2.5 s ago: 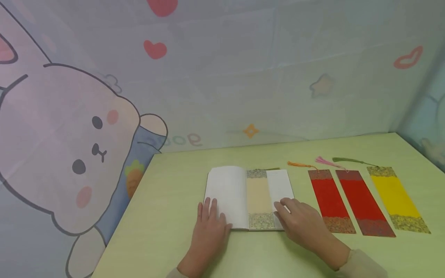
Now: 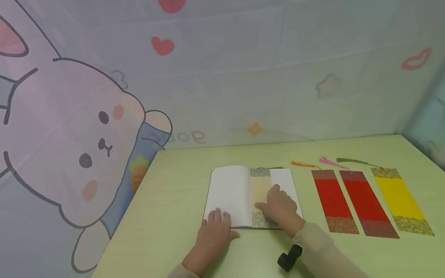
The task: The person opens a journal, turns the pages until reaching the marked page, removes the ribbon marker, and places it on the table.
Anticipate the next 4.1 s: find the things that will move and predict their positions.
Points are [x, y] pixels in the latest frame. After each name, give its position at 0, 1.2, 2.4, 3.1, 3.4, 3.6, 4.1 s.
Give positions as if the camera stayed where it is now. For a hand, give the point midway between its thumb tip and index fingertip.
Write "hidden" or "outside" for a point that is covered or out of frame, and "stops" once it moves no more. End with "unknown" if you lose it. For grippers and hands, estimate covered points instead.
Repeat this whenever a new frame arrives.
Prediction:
beige bookmark with tassel: [261, 196] [257, 193] [276, 181] [305, 182] [314, 182] [321, 181] [343, 182]
right hand: [261, 198] [263, 190] [280, 177] [307, 179] [316, 179] [323, 178] [346, 179]

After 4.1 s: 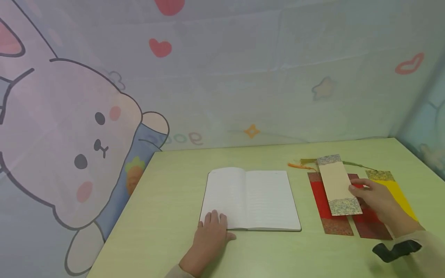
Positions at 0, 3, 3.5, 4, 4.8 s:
beige bookmark with tassel: [338, 184] hidden hidden [430, 204] [430, 204]
left hand: [227, 222] [227, 225] [225, 224] [217, 219] [220, 201]

